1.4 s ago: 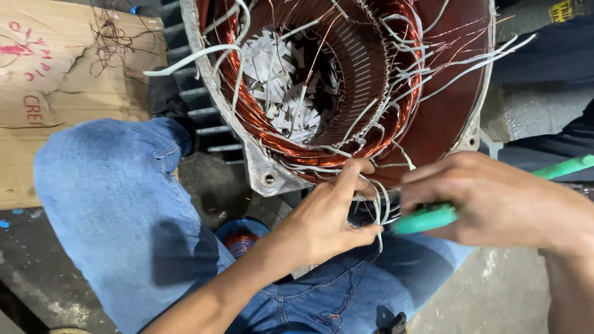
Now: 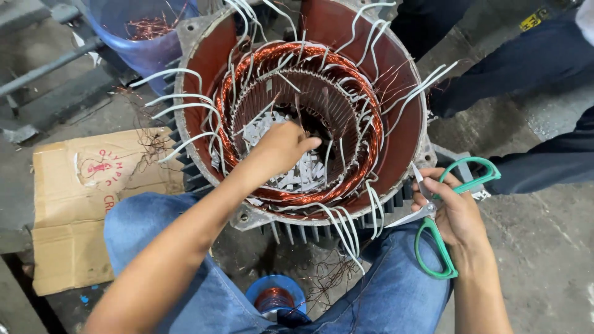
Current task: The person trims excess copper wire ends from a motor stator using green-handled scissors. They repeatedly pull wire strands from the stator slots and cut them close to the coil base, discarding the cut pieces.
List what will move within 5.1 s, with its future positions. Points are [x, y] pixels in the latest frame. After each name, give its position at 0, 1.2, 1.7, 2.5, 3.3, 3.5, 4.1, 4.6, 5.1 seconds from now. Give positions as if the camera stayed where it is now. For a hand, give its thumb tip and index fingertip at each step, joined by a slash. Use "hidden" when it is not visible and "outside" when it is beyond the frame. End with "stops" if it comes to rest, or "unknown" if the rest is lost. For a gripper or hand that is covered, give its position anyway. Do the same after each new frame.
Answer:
green-handled scissors: [440, 212] [369, 134] [381, 139] [326, 179] [332, 149] [333, 158] [336, 143] [332, 149] [336, 156]
left hand: [319, 144]/[300, 161] [285, 143]/[301, 140] [253, 129]/[270, 148] [281, 167]/[283, 148] [304, 190]/[290, 152] [307, 195]/[288, 153] [313, 210]/[302, 162] [319, 222]/[307, 175] [323, 228]/[306, 171]
right hand: [424, 180]/[419, 174] [331, 126]/[332, 116] [359, 113]/[366, 105] [291, 169]/[289, 162] [302, 166]/[301, 162] [304, 179]/[301, 175] [330, 163]/[321, 165] [309, 187]/[309, 188] [315, 185]/[309, 187]

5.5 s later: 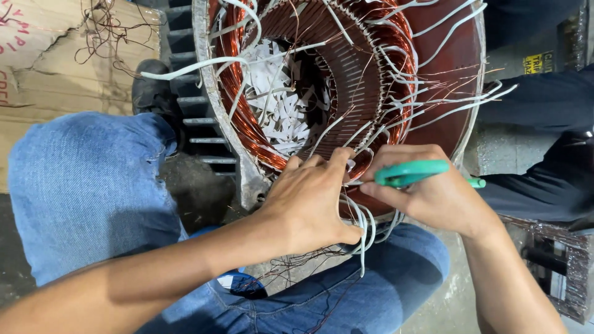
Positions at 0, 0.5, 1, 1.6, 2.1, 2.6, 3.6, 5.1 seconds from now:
green-handled scissors: [410, 174] [397, 159] [411, 192] [441, 207] [425, 219] [534, 166] [407, 163] [380, 163]
left hand: [359, 238]/[348, 153] [355, 238]/[345, 155] [351, 242]/[344, 152] [353, 243]/[353, 179] [354, 249]/[351, 191] [392, 160]/[343, 160] [361, 134]/[383, 125] [349, 125]/[358, 126]
right hand: [358, 187]/[365, 188] [350, 178]/[356, 180] [354, 199]/[366, 204] [379, 215]/[380, 219] [378, 227]/[377, 223] [512, 121]/[525, 115] [407, 114]/[406, 121] [369, 126]/[370, 130]

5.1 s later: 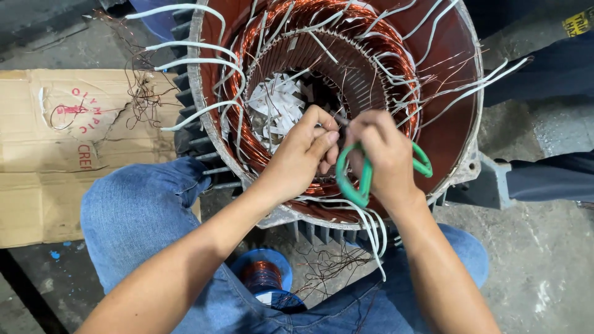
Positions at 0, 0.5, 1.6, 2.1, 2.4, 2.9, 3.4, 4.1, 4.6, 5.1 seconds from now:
green-handled scissors: [371, 162] [362, 167] [411, 156] [401, 159] [452, 164] [395, 255] [359, 246] [352, 205] [373, 197] [400, 168]
left hand: [332, 133]/[341, 132] [327, 125]/[344, 126] [341, 153]/[349, 132] [337, 158]/[345, 140] [325, 137]/[318, 162] [307, 136]/[312, 137] [311, 141]/[319, 146] [312, 148]/[313, 130] [322, 153]/[330, 154] [299, 121]/[310, 133]
right hand: [354, 130]/[354, 133] [355, 133]/[353, 127] [363, 140]/[377, 97] [370, 141]/[373, 116] [414, 129]/[435, 104] [310, 259]/[317, 251] [309, 231]/[307, 227] [331, 172]/[328, 162] [343, 168]/[347, 163] [368, 156]/[367, 138]

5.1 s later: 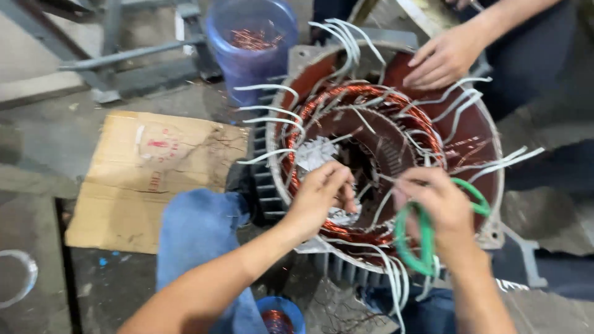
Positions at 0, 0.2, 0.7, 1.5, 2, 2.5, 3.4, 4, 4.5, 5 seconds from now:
green-handled scissors: [427, 218] [421, 212] [412, 207] [453, 210] [413, 269] [490, 228] [429, 226] [431, 222] [422, 216] [431, 222]
left hand: [344, 170]/[352, 180] [351, 186]/[363, 173] [356, 193]/[370, 176] [358, 191]/[366, 190] [375, 195]/[383, 202] [385, 248]/[387, 243] [385, 263]/[381, 216] [390, 263]/[386, 213] [384, 270]/[386, 204] [384, 271]/[390, 196]
right hand: [399, 205]/[399, 190] [395, 196]/[393, 189] [387, 189]/[383, 191] [429, 177]/[430, 174] [372, 316]/[357, 314] [437, 244]/[434, 249] [387, 237]/[386, 228] [394, 229]/[391, 230] [389, 227]/[390, 233] [388, 242]/[394, 241]

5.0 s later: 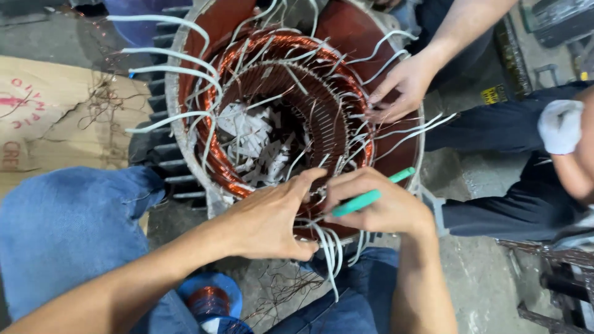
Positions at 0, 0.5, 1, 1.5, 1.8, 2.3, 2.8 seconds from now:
green-handled scissors: [364, 198] [352, 188] [345, 180] [345, 180] [436, 180] [447, 172] [476, 171]
left hand: [316, 253]/[323, 170] [315, 250]/[325, 160] [304, 253]/[332, 166] [302, 255]/[326, 161] [311, 260]/[330, 167] [302, 164]/[291, 178] [254, 96]/[257, 98]
right hand: [321, 221]/[327, 220] [318, 199]/[315, 200] [309, 194]/[306, 191] [308, 202]/[303, 195] [384, 193]/[384, 187] [476, 170]/[471, 160] [531, 164]/[518, 165]

